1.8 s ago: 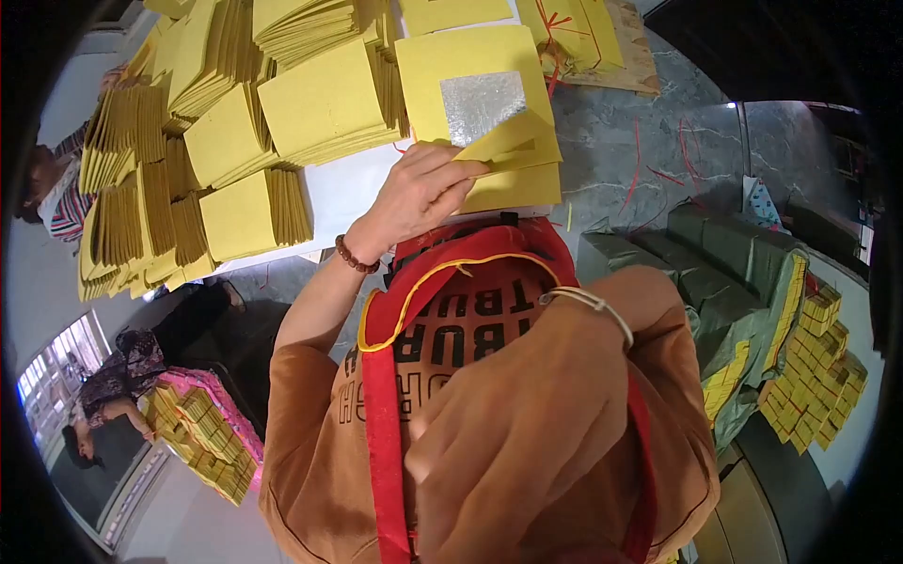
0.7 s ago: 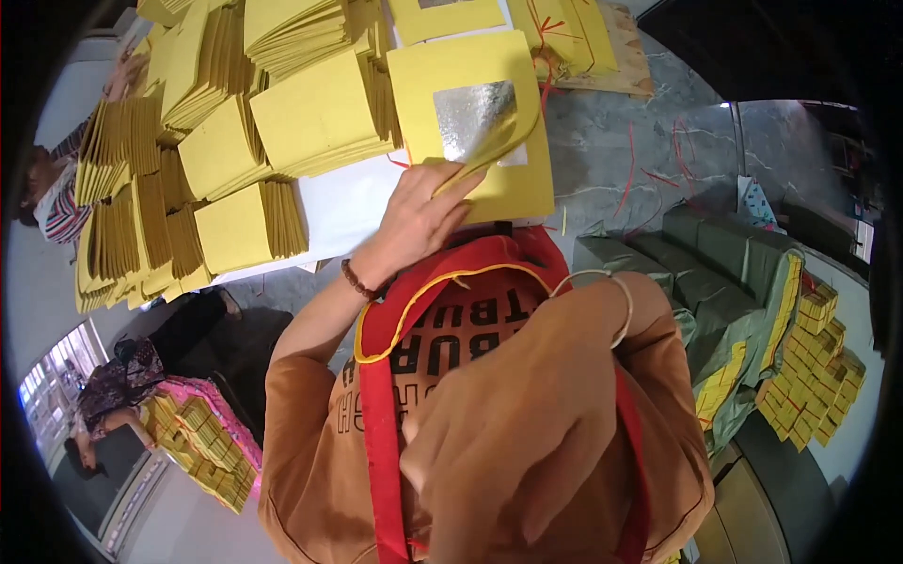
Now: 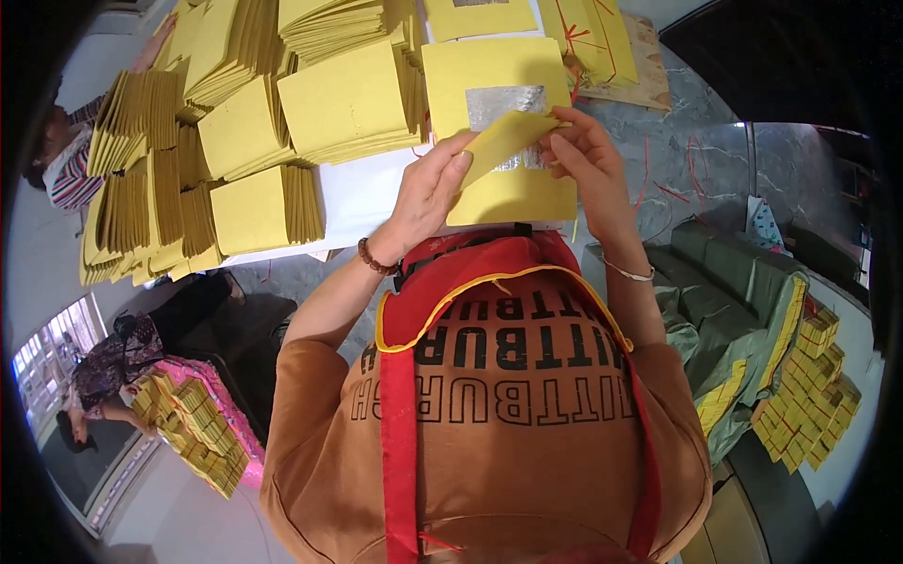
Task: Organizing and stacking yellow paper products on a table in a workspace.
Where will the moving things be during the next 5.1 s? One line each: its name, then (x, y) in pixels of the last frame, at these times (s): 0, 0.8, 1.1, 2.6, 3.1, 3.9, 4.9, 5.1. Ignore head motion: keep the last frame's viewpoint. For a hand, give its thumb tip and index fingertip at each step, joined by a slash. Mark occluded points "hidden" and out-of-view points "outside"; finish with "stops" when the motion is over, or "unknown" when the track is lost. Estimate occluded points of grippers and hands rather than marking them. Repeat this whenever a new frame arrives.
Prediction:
yellow joss paper packet with silver foil: (499, 116) (500, 126) (501, 128) (506, 149) (501, 111) (501, 107) (495, 99) (501, 93)
left hand: (467, 158)/(473, 133) (468, 160)/(478, 165) (478, 167)/(486, 173) (465, 203)/(478, 173) (453, 126)/(450, 131) (506, 151)/(504, 102) (496, 148)/(512, 111) (486, 135)/(503, 99)
right hand: (556, 141)/(550, 112) (561, 142)/(552, 115) (574, 139)/(560, 121) (557, 193)/(572, 190) (556, 129)/(561, 101) (554, 124)/(556, 110) (543, 144)/(541, 101) (581, 129)/(607, 88)

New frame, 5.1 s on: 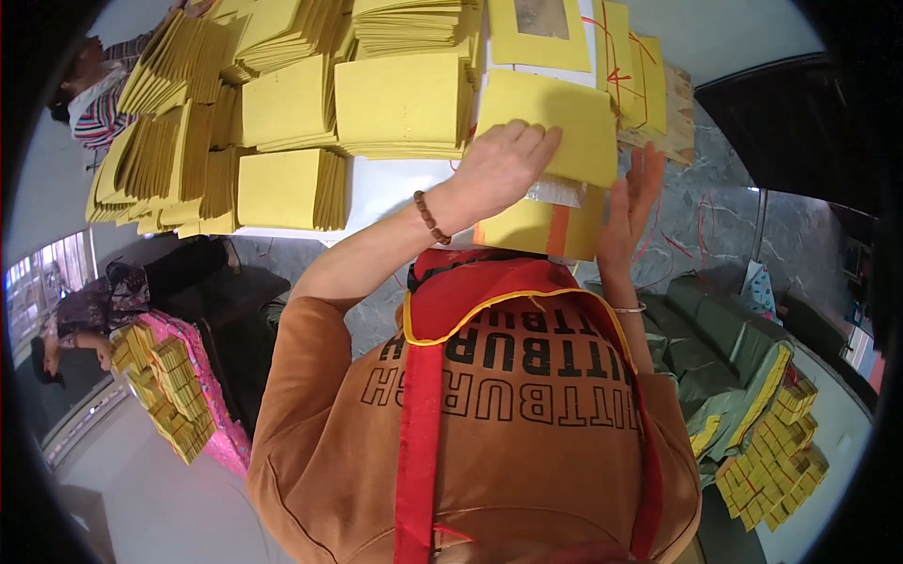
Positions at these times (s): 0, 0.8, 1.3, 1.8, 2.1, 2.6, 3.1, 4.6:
yellow joss paper packet with silver foil: (550, 130) (414, 107) hidden hidden hidden hidden hidden hidden
stack of folded yellow paper packets: (401, 103) (401, 103) (394, 115) (401, 119) (407, 114) (400, 118) (386, 110) (497, 64)
left hand: (527, 166)/(550, 136) (391, 136)/(418, 101) (398, 164)/(378, 132) (341, 138)/(362, 136) (349, 131)/(369, 130) (384, 141)/(355, 145) (337, 161)/(291, 141) (445, 53)/(424, 24)
right hand: (616, 180)/(647, 146) (545, 149)/(538, 127) (421, 141)/(420, 111) (427, 149)/(423, 118) (426, 158)/(435, 117) (420, 145)/(433, 126) (455, 118)/(471, 74) (536, 93)/(493, 74)

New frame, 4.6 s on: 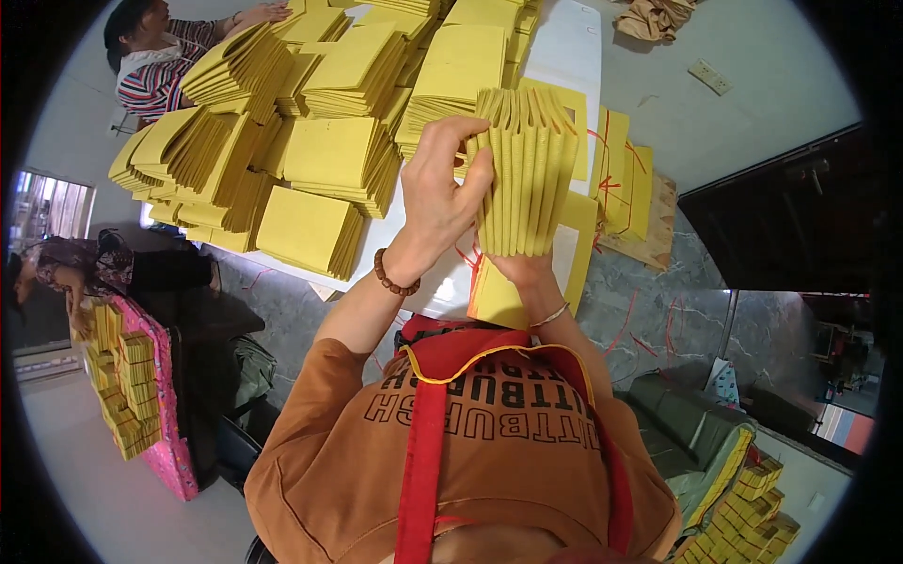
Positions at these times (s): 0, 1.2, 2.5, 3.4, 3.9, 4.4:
stack of folded yellow paper packets: (525, 172) (487, 165) (436, 187) (436, 187) (438, 190) (436, 180)
left hand: (487, 153)/(477, 126) (453, 175)/(411, 136) (421, 195)/(410, 189) (455, 209)/(457, 187) (454, 196)/(451, 176) (490, 326)/(522, 297)
right hand: (540, 195)/(510, 174) (527, 200)/(501, 181) (594, 251)/(599, 235) (552, 274)/(561, 255) stops

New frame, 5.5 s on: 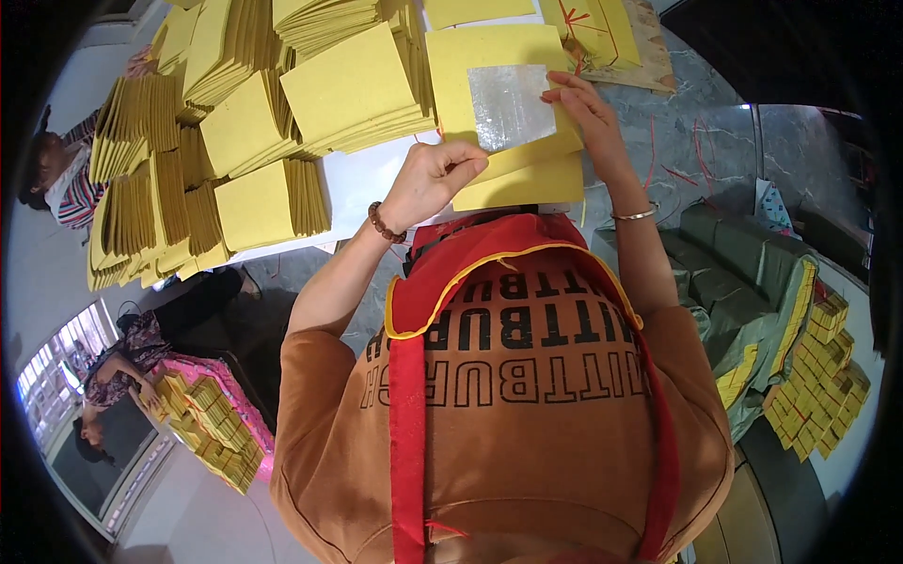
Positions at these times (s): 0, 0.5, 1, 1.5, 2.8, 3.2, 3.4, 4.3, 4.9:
yellow joss paper packet with silver foil: (505, 107) (505, 107) (513, 103) (514, 138) (509, 112) (510, 111) (507, 111) (366, 90) hidden
left hand: (481, 166)/(478, 165) (475, 160)/(475, 164) (470, 172)/(479, 124) (462, 185)/(474, 165) (520, 139)/(521, 92) (526, 151)/(528, 101) (521, 164)/(527, 108) (356, 116)/(369, 78) (331, 136)/(334, 142)
right hand: (565, 94)/(545, 97) (564, 98)/(545, 89) (557, 134)/(542, 114) (566, 184)/(554, 164) (559, 125)/(578, 99) (538, 148)/(540, 105) (541, 145)/(541, 105) (473, 95)/(452, 82) (395, 113)/(399, 97)

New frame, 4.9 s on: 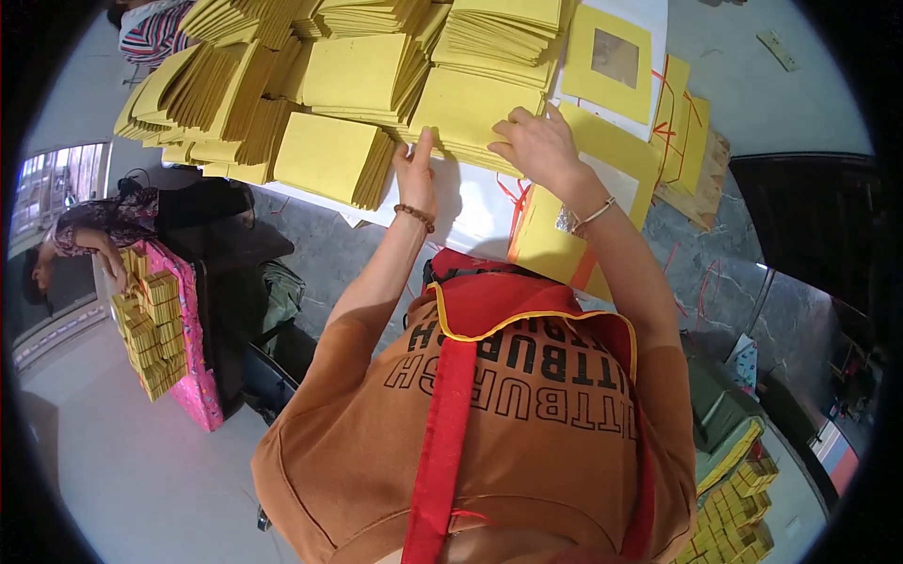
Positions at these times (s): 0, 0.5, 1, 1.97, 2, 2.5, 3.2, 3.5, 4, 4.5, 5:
stack of folded yellow paper packets: (476, 120) (484, 127) (479, 124) outside outside outside outside outside outside stops
left hand: (428, 132)/(422, 137) (421, 124)/(437, 123) (454, 130)/(433, 125) outside outside unknown
right hand: (495, 148)/(503, 135) (497, 158)/(503, 142) (507, 158)/(508, 137) (610, 7)/outside outside outside unknown

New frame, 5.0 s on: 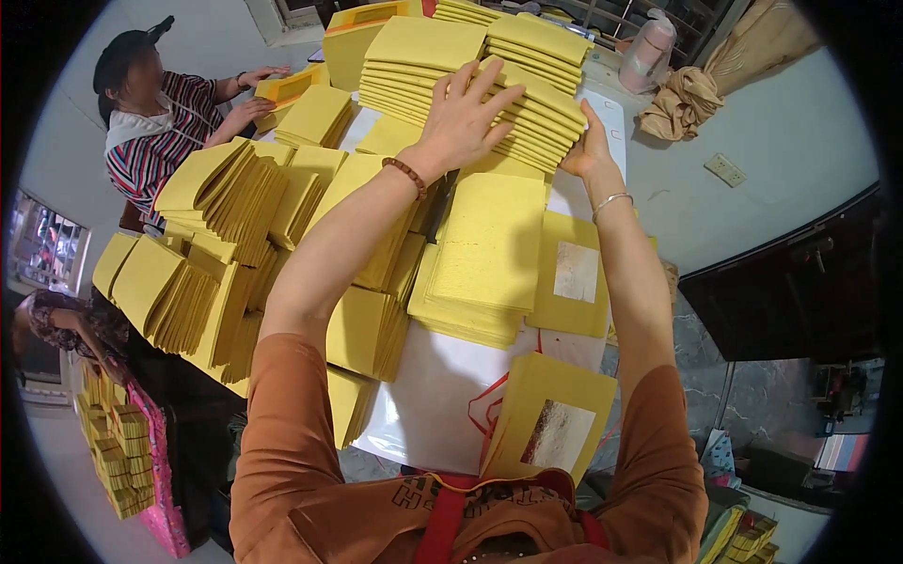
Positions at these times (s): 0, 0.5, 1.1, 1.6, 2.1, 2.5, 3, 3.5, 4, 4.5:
left hand: (505, 116)/(515, 83) (496, 126)/(517, 96) (492, 114)/(500, 74) (492, 109)/(493, 69) (439, 104)/(427, 70) (501, 342)/(510, 314) (505, 414)/(507, 383) (520, 429)/(510, 382) (515, 428)/(507, 384) (500, 479)/(531, 461)
right hand: (580, 98)/(547, 106) (596, 117)/(553, 112) (606, 111)/(573, 106) (593, 102)/(553, 94) (620, 137)/(601, 141) (663, 269)/(647, 252) (626, 417)/(613, 391) (599, 421)/(582, 401) (577, 453)/(590, 429) (555, 459)/(552, 451)

